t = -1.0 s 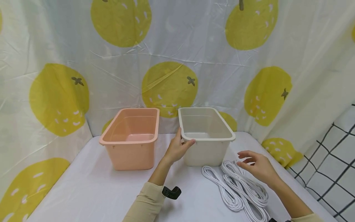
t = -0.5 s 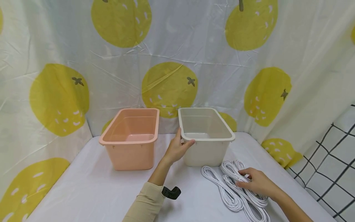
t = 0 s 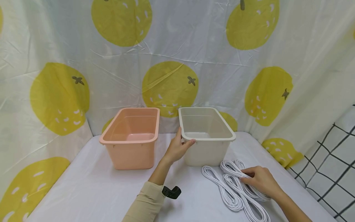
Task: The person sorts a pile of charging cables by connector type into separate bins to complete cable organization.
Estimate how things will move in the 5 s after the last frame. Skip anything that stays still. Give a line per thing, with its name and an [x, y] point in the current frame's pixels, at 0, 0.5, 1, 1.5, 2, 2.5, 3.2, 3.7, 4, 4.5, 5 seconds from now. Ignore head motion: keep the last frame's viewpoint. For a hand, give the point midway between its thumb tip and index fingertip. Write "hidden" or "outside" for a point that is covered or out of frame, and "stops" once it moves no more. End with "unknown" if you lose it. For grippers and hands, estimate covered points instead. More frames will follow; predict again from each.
coiled white charging cable: [244, 177] [244, 172] [245, 165] [247, 153] [236, 135] [220, 118] [211, 115] hidden hidden hidden hidden
right hand: [245, 177] [246, 173] [246, 166] [248, 154] [237, 136] [222, 118] [214, 112] [215, 113] [216, 116] [222, 120] [230, 131]

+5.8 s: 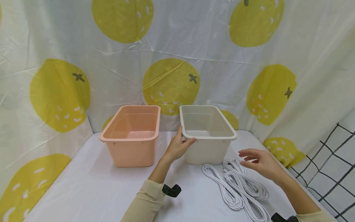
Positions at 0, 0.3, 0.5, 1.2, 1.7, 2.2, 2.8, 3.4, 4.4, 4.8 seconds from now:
coiled white charging cable: [247, 180] [247, 180] [247, 180] [246, 178] [248, 176] [249, 172] [252, 166] [257, 157] [251, 133] [232, 124]
right hand: [243, 158] [244, 164] [245, 167] [248, 179] [250, 177] [252, 173] [257, 167] [263, 157] [257, 133] [238, 125]

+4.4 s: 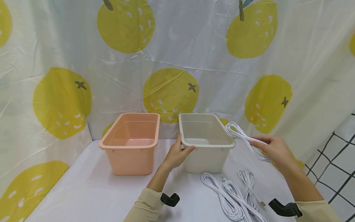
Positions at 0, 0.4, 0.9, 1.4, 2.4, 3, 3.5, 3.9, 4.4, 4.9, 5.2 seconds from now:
coiled white charging cable: [248, 141] [230, 131] [214, 125] [207, 122] hidden hidden hidden hidden hidden hidden hidden
right hand: [255, 141] [237, 132] [221, 125] [214, 122] [222, 126] [232, 142] [239, 160] [243, 178] [243, 196] stops

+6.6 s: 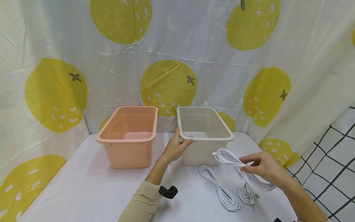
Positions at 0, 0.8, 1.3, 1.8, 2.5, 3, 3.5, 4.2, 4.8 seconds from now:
coiled white charging cable: [244, 167] [232, 132] [220, 121] [211, 116] hidden hidden hidden hidden hidden
right hand: [244, 166] [233, 132] [219, 120] [212, 115] [215, 119] [218, 120] [236, 130] [246, 152] [249, 172]

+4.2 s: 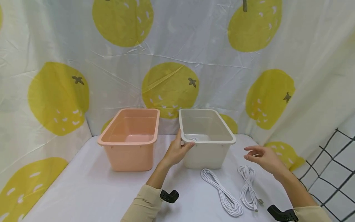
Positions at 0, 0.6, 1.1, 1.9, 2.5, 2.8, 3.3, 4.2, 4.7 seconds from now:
coiled white charging cable: [248, 187] [248, 187] [251, 179] [256, 167] [262, 140] [247, 131] [234, 124] hidden hidden
right hand: [248, 155] [252, 175] unknown

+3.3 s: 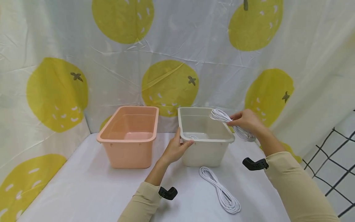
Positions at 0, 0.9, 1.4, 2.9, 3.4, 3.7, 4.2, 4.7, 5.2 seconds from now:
coiled white charging cable: [220, 189] [220, 189] [220, 189] [220, 189] [220, 189] [220, 189] [221, 188] [220, 186] [230, 172]
right hand: [232, 122] [212, 113] [217, 119] [229, 146] [226, 168] [222, 177] [221, 188] [223, 188] [233, 174]

